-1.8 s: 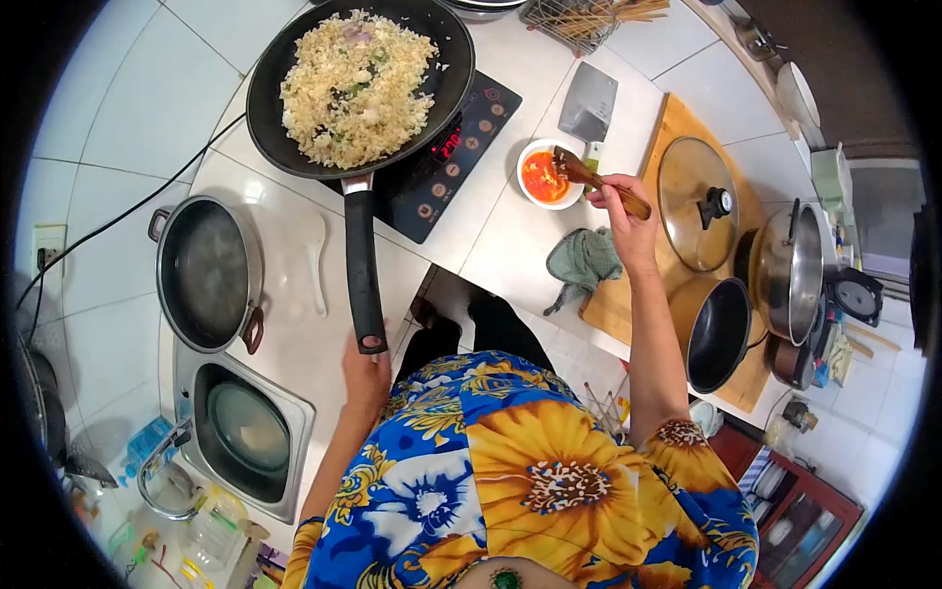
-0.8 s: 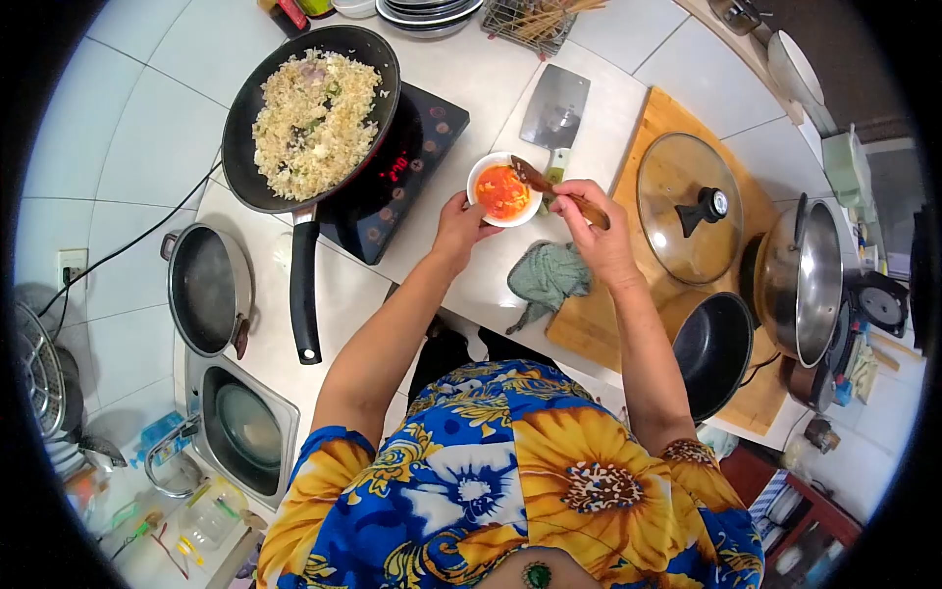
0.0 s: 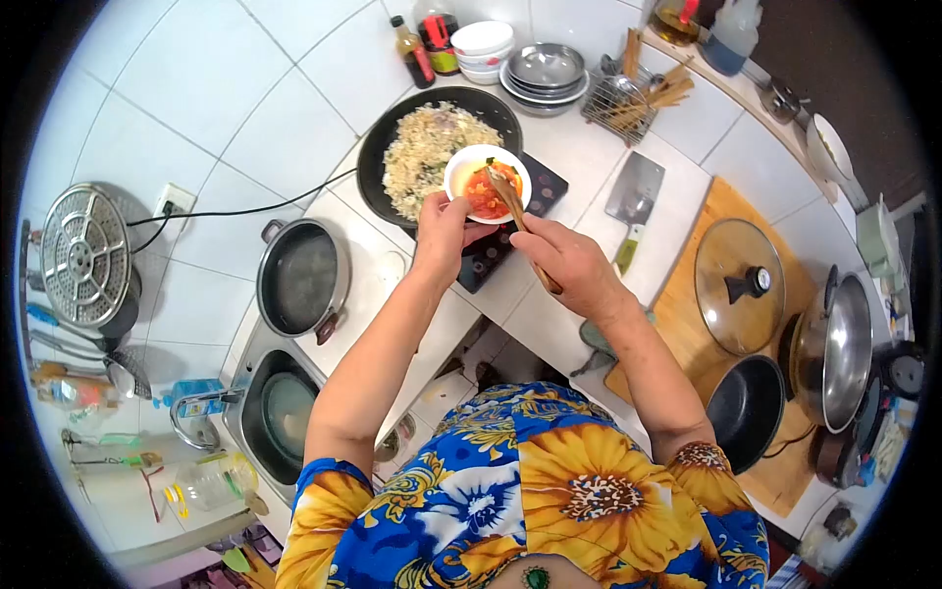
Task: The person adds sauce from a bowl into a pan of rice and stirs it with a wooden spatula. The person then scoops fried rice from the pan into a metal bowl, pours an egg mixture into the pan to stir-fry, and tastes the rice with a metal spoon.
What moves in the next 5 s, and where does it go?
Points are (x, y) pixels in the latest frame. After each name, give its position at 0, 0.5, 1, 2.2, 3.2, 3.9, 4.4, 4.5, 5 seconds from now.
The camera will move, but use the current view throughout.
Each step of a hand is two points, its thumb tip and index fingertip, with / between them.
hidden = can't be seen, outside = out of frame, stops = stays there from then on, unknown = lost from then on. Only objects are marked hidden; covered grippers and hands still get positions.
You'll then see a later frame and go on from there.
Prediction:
small white sauce bowl: (487, 184) (382, 168) (374, 154) (384, 167) (374, 163) (371, 147) (370, 122) (363, 123) (315, 177)
wooden spatula: (523, 225) (415, 175) (409, 160) (409, 149) (411, 136) (415, 128) (457, 107) (477, 103) (434, 132)
left hand: (469, 197)/(467, 190) (371, 186)/(368, 182) (364, 171)/(358, 169) (367, 186)/(374, 179) (354, 186)/(362, 177) (349, 167)/(359, 159) (353, 139)/(354, 133) (347, 140)/(348, 136) (294, 203)/(304, 191)
right hand: (536, 262)/(521, 238) (437, 203)/(419, 192) (415, 170)/(407, 159) (413, 150)/(410, 145) (419, 123)/(416, 121) (435, 107)/(429, 107) (479, 87)/(474, 88) (495, 84)/(491, 86) (427, 122)/(432, 131)

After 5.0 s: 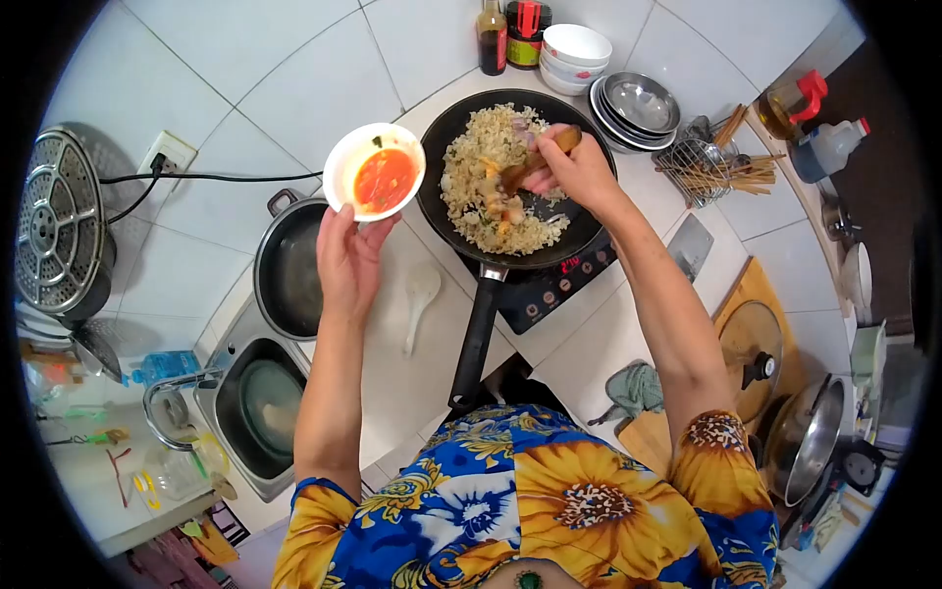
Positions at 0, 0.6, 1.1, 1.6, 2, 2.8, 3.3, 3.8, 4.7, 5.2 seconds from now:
small white sauce bowl: (374, 172) (374, 350) (362, 390) (367, 378) stops
wooden spatula: (539, 158) (607, 160) (548, 166) (494, 161) (554, 116) (580, 165) (532, 117) (521, 225) (547, 184) (528, 208)
left hand: (344, 208)/(357, 189) (359, 375)/(362, 353) (354, 414)/(354, 394) (360, 401)/(362, 388) (352, 399)/(359, 390) (396, 413)/(408, 419) (495, 321)/(493, 319) (492, 321)/(492, 321) stops
right hand: (535, 144)/(535, 153) (603, 144)/(603, 149) (546, 149)/(548, 153) (498, 147)/(500, 149) (551, 109)/(554, 109) (588, 149)/(589, 152) (526, 112)/(521, 112) (510, 240)/(502, 234) (545, 185)/(540, 181) (533, 199)/(526, 202)

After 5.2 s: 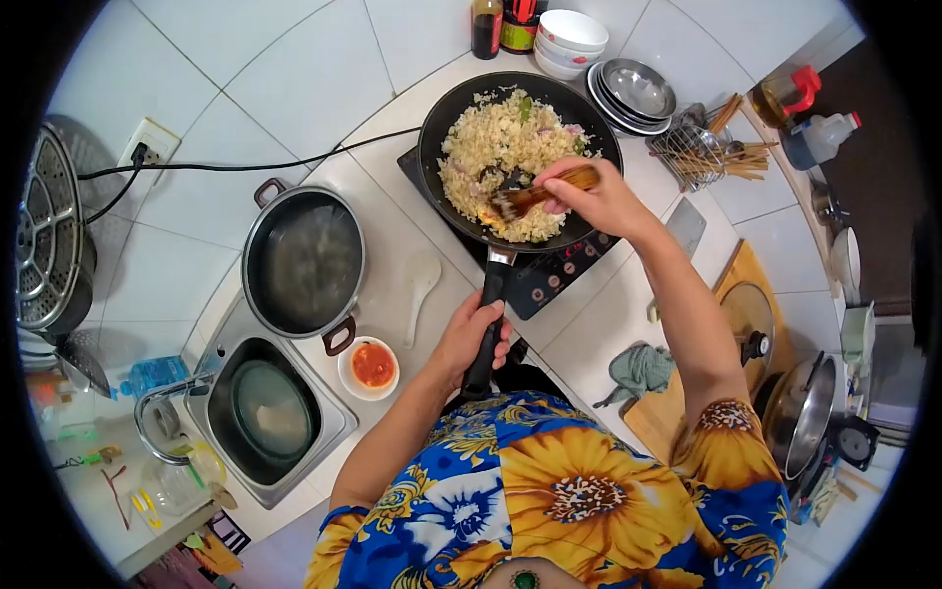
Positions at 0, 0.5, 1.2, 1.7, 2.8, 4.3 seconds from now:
wooden spatula: (545, 190) (574, 162) (529, 128) (587, 154) (584, 166) (562, 162)
right hand: (550, 181)/(541, 184) (575, 143)/(571, 147) (527, 115)/(528, 119) (586, 142)/(579, 146) (595, 149)/(586, 152) (566, 162)/(559, 156)

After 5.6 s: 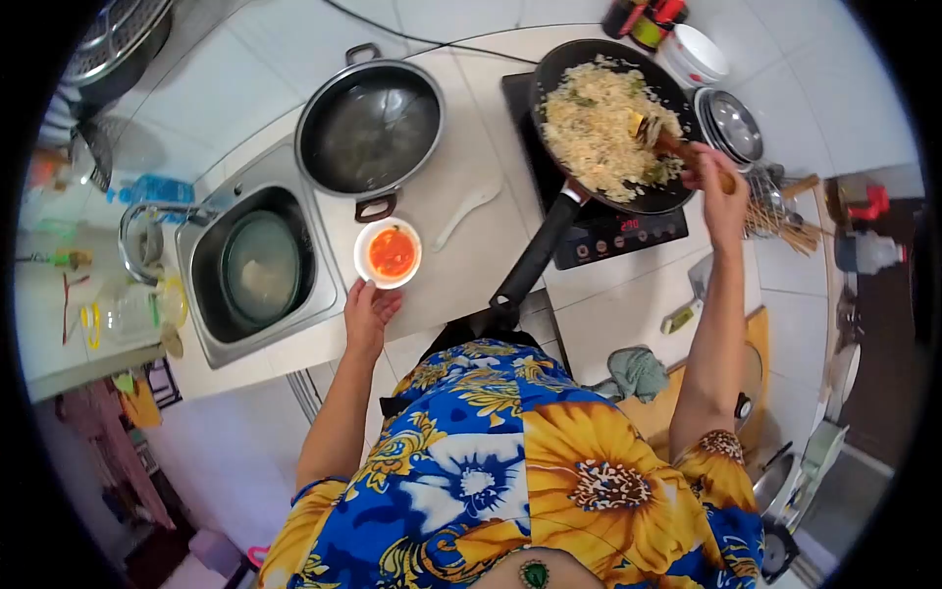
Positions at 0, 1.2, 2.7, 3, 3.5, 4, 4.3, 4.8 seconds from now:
small white sauce bowl: (389, 252) (552, 74) (626, 79) (629, 74) (634, 72) (640, 69) (645, 71) (641, 91)
wooden spatula: (683, 150) (739, 180) (685, 163) (682, 156) (679, 149) (682, 148) (684, 149) (675, 155)
left hand: (370, 281)/(375, 275) (521, 77)/(513, 79) (628, 59)/(595, 60) (634, 54)/(599, 53) (642, 51)/(608, 49) (650, 49)/(616, 44) (655, 50)/(624, 47) (634, 67)/(611, 72)
right hand: (704, 155)/(695, 145) (754, 206)/(751, 187) (672, 199)/(686, 182) (670, 189)/(683, 174) (667, 182)/(680, 168) (665, 182)/(682, 166) (668, 182)/(684, 168) (663, 191)/(675, 170)

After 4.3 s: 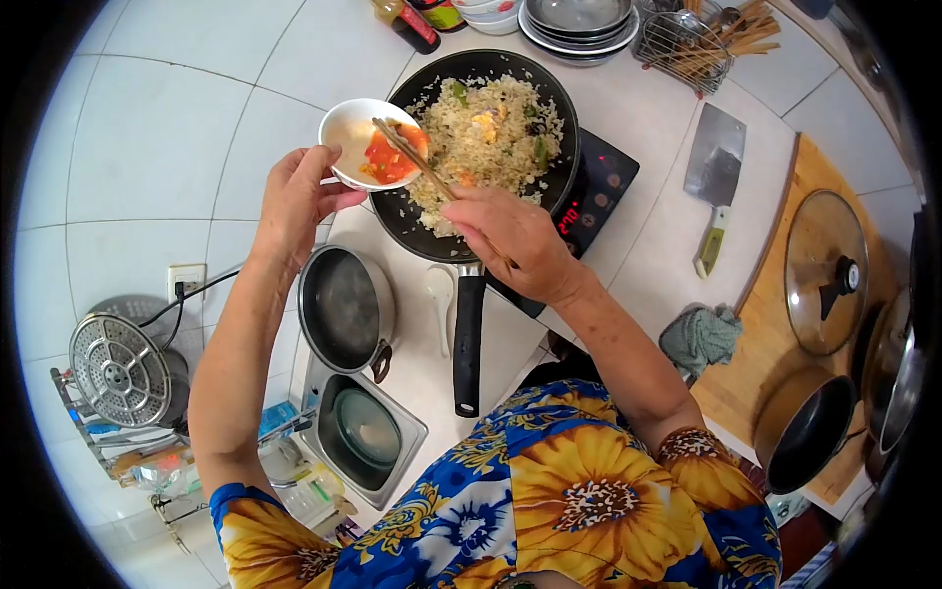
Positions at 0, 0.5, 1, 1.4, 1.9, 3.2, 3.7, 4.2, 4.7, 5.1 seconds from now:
small white sauce bowl: (372, 144) (395, 159) (368, 157) (372, 152) (376, 167) (417, 395) (409, 392) stops
wooden spatula: (442, 187) (450, 193) (415, 208) (419, 206) (462, 188) (428, 179) (456, 143) (450, 148) (484, 102) (399, 207)
left hand: (332, 148)/(340, 154) (353, 166)/(366, 172) (330, 157)/(334, 166) (334, 149)/(337, 160) (340, 185)/(360, 185) (418, 416)/(421, 410) (423, 416)/(446, 411) (471, 350)/(476, 335) (474, 370)/(467, 350) (475, 369)/(474, 345)
right hand: (467, 230)/(453, 210) (479, 235)/(461, 212) (445, 254)/(427, 235) (444, 255)/(430, 236) (481, 211)/(470, 192) (423, 178)/(425, 175) (440, 134)/(448, 133) (438, 131)/(446, 140) (473, 97)/(475, 97) (391, 206)/(398, 201)

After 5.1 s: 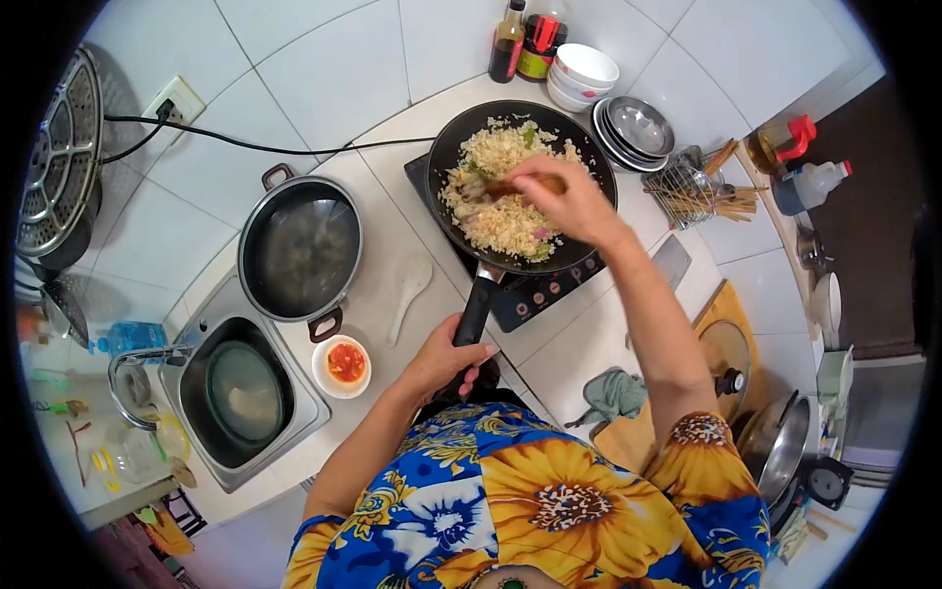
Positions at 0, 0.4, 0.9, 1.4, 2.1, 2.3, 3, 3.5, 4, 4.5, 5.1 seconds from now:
wooden spatula: (518, 186) (581, 134) (532, 153) (545, 152) (549, 127) (529, 170) (542, 217) (582, 183) (531, 196) (553, 225) (585, 203)
left hand: (497, 349)/(484, 331) (496, 349)/(482, 332) (497, 352)/(482, 333) (497, 350)/(485, 330) (496, 349)/(482, 326) (495, 350)/(481, 328) (494, 351)/(477, 336) (488, 350)/(473, 337) (491, 347)/(479, 336) (505, 301)/(482, 285) (455, 289)/(436, 271)
right hand: (519, 181)/(515, 181) (582, 131)/(577, 130) (534, 158)/(527, 153) (553, 151)/(546, 147) (551, 121)/(544, 122) (532, 167)/(526, 170) (539, 222)/(531, 217) (587, 178)/(579, 177) (534, 202)/(528, 199) (561, 221)/(551, 221) (590, 194)/(582, 194)

